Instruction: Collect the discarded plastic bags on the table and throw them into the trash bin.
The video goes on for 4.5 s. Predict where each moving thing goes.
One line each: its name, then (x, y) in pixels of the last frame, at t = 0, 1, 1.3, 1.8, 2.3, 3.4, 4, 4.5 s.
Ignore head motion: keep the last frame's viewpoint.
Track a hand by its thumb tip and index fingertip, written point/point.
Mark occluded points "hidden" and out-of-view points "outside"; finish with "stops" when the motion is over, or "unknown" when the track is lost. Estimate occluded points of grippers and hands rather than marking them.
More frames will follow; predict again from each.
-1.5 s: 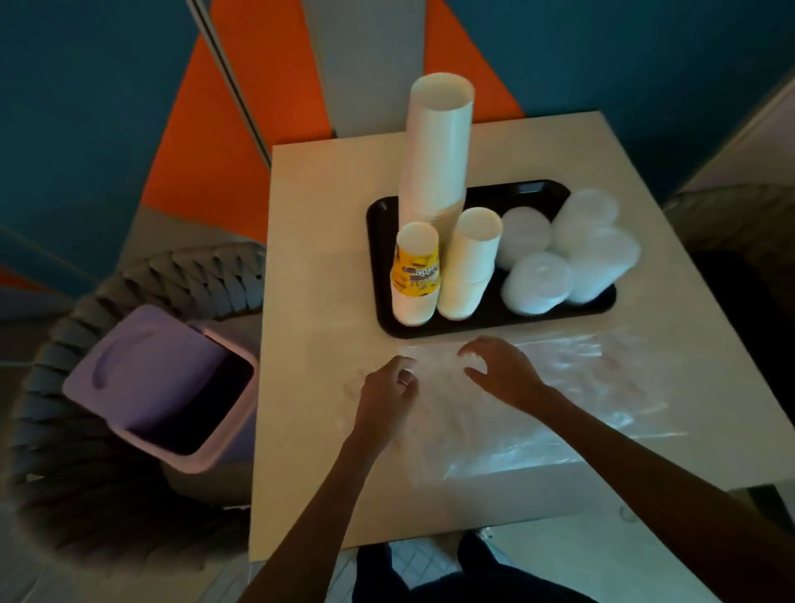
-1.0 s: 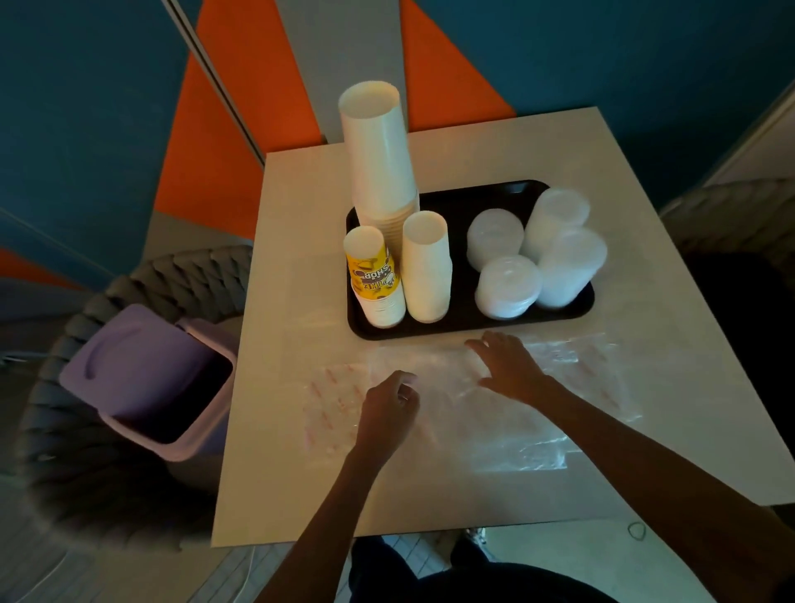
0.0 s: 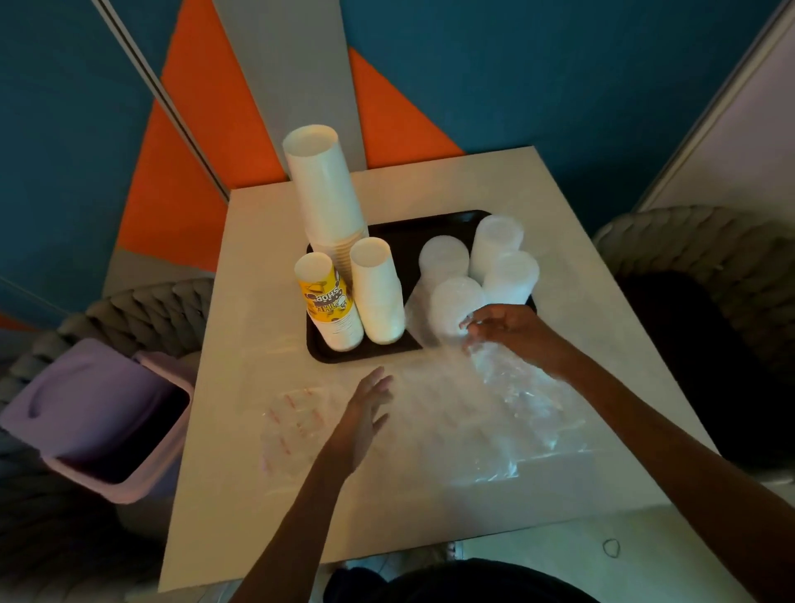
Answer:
small clear plastic bag: (491, 361) (476, 393) (472, 376) (465, 342) (445, 351) (358, 394) (223, 410) (134, 398)
left hand: (395, 394)/(392, 370) (422, 367)/(430, 371) (412, 348)/(415, 352) (395, 290)/(392, 298) (406, 340)/(390, 331) (294, 376)/(317, 394) (212, 435)/(205, 419) (118, 394)/(128, 400)
right hand: (468, 332)/(461, 328) (515, 340)/(500, 343) (523, 326)/(520, 325) (532, 291)/(518, 303) (479, 352)/(471, 336) (391, 379)/(384, 380) (216, 396)/(221, 389) (117, 380)/(120, 379)

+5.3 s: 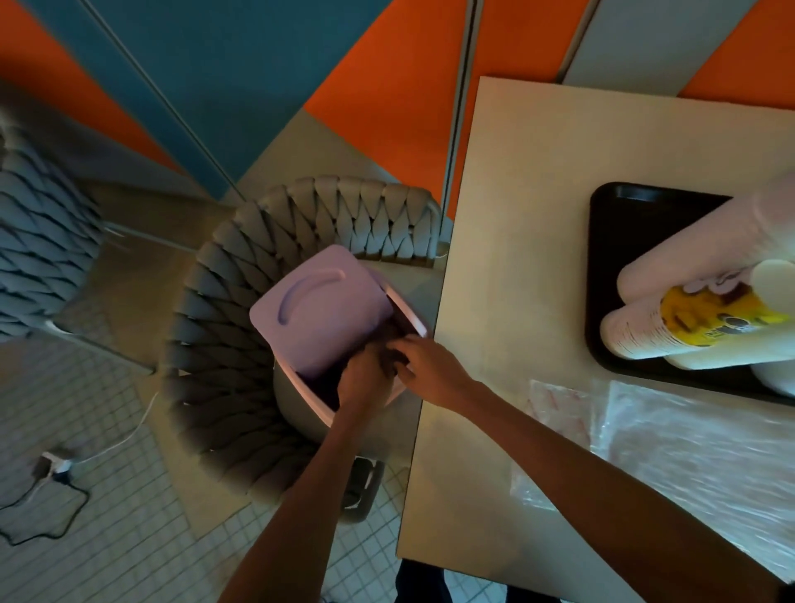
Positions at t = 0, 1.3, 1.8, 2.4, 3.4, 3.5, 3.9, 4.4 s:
translucent white plastic bag: (702, 470) (702, 470) (702, 470) (711, 487) outside outside outside outside
left hand: (385, 357)/(384, 355) (673, 470)/(674, 456) (657, 468)/(657, 457) (648, 463)/(646, 455) outside/(794, 481) outside outside outside
right hand: (394, 360)/(387, 342) (706, 432)/(707, 392) (714, 427)/(717, 406) (724, 431)/(716, 417) outside outside outside outside

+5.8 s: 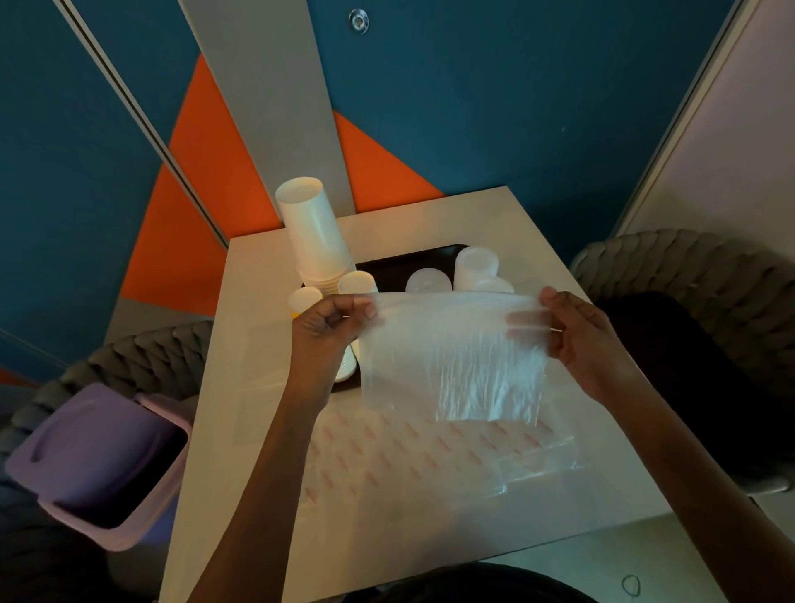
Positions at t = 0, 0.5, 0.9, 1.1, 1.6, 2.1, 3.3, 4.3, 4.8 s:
translucent white plastic bag: (453, 354) (437, 379) (438, 384) (437, 396) (427, 398) (436, 415) (440, 412) (326, 437) (177, 441)
left hand: (369, 310)/(371, 301) (376, 345)/(363, 343) (379, 388)/(384, 381) (368, 387)/(377, 374) (361, 355)/(371, 350) (414, 380)/(405, 336) (405, 392)/(426, 380) (320, 440)/(316, 436) (176, 454)/(168, 450)
right hand: (542, 290)/(522, 300) (488, 379)/(477, 362) (494, 381)/(477, 369) (505, 377)/(489, 371) (487, 392)/(480, 361) (470, 417)/(460, 387) (464, 383)/(450, 377) (329, 423)/(332, 420) (168, 438)/(183, 437)

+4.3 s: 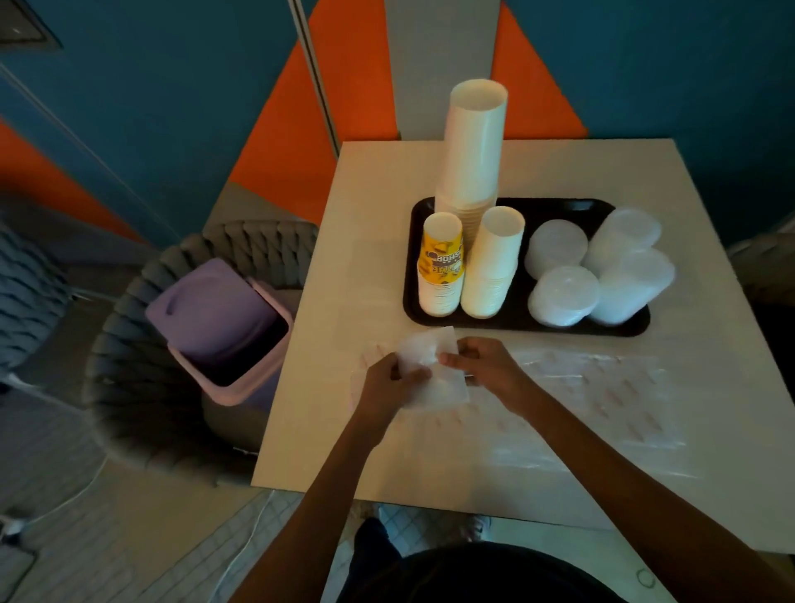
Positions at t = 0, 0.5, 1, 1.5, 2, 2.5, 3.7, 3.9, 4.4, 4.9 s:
translucent white plastic bag: (432, 369) (287, 332) (245, 336) (258, 341) hidden hidden hidden hidden hidden hidden
translucent white plastic bag: (503, 410) (503, 410) (503, 410) (503, 410) (503, 410) (503, 410) (496, 390) (512, 365) (614, 328) (588, 346)
left hand: (427, 372)/(421, 366) (285, 344)/(277, 337) (234, 342)/(232, 335) (253, 345)/(256, 339) (368, 347)/(371, 336) (422, 379)/(411, 363) (464, 345)/(448, 358) (426, 322)/(455, 350) (577, 363)/(582, 358) (535, 324)/(545, 331)
right hand: (439, 358)/(441, 355) (282, 328)/(294, 331) (256, 324)/(256, 312) (266, 335)/(266, 323) (410, 349)/(404, 343) (481, 369)/(483, 352) (504, 357)/(506, 354) (536, 340)/(538, 343) (692, 317)/(674, 315) (682, 343)/(636, 344)

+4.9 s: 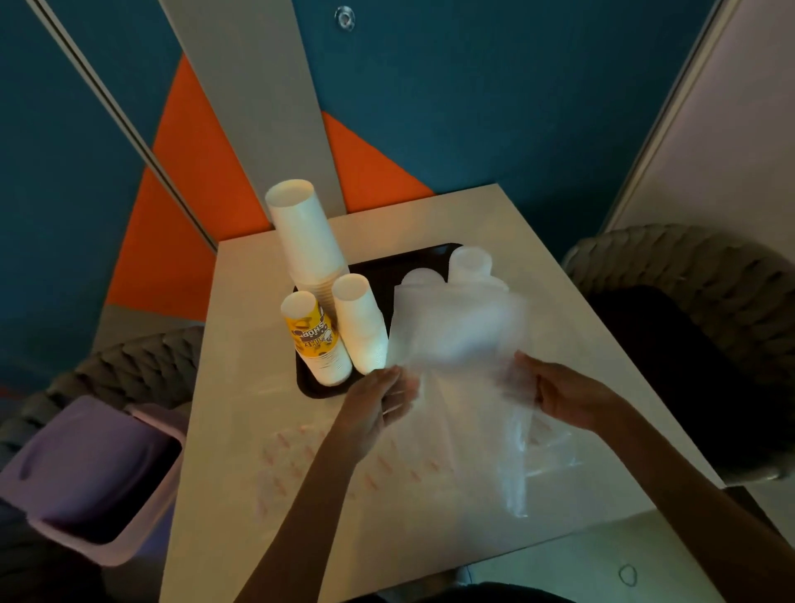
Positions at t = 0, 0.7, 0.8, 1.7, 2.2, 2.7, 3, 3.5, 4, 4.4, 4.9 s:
translucent white plastic bag: (460, 373) (445, 411) (443, 407) (432, 319) (427, 358) (429, 375) (428, 383) (439, 389) (430, 382) (412, 379) (429, 369)
left hand: (400, 370)/(408, 374) (384, 376)/(389, 380) (380, 368)/(384, 367) (344, 265)/(343, 275) (359, 310)/(348, 319) (382, 372)/(383, 367) (377, 388)/(383, 379) (341, 366)/(362, 359) (375, 366)/(360, 336) (394, 347)/(407, 303) (386, 328)/(370, 318)
right hand: (508, 352)/(488, 361) (501, 362)/(488, 363) (497, 364)/(486, 360) (527, 249)/(519, 274) (483, 337)/(459, 336) (487, 367)/(467, 354) (491, 374)/(471, 363) (502, 372)/(493, 377) (512, 385)/(498, 377) (432, 372)/(412, 345) (421, 365)/(408, 349)

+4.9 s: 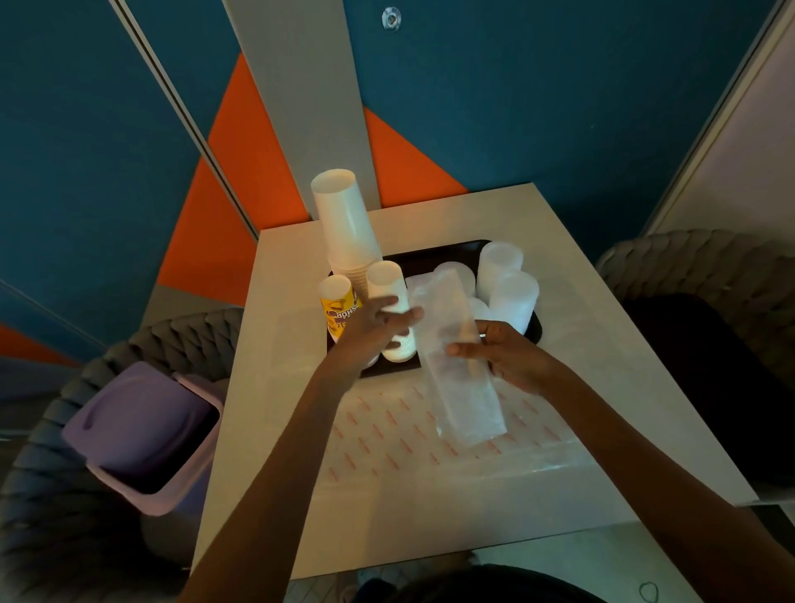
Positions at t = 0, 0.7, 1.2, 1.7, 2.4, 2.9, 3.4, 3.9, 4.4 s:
translucent white plastic bag: (456, 354) (420, 369) (342, 395) (249, 405) (165, 418) (187, 440) hidden hidden hidden
left hand: (417, 311)/(402, 302) (389, 369)/(398, 362) (302, 381)/(319, 359) (245, 421)/(227, 428) (157, 422)/(154, 419) (180, 445)/(184, 445) (236, 416)/(239, 403) (366, 416)/(367, 401) (378, 431)/(378, 416)
right hand: (449, 349)/(437, 333) (429, 363)/(413, 353) (342, 368)/(335, 366) (253, 386)/(257, 378) (171, 403)/(175, 396) (186, 427)/(190, 421) (271, 402)/(263, 398) (407, 402)/(406, 392) (420, 408)/(419, 377)

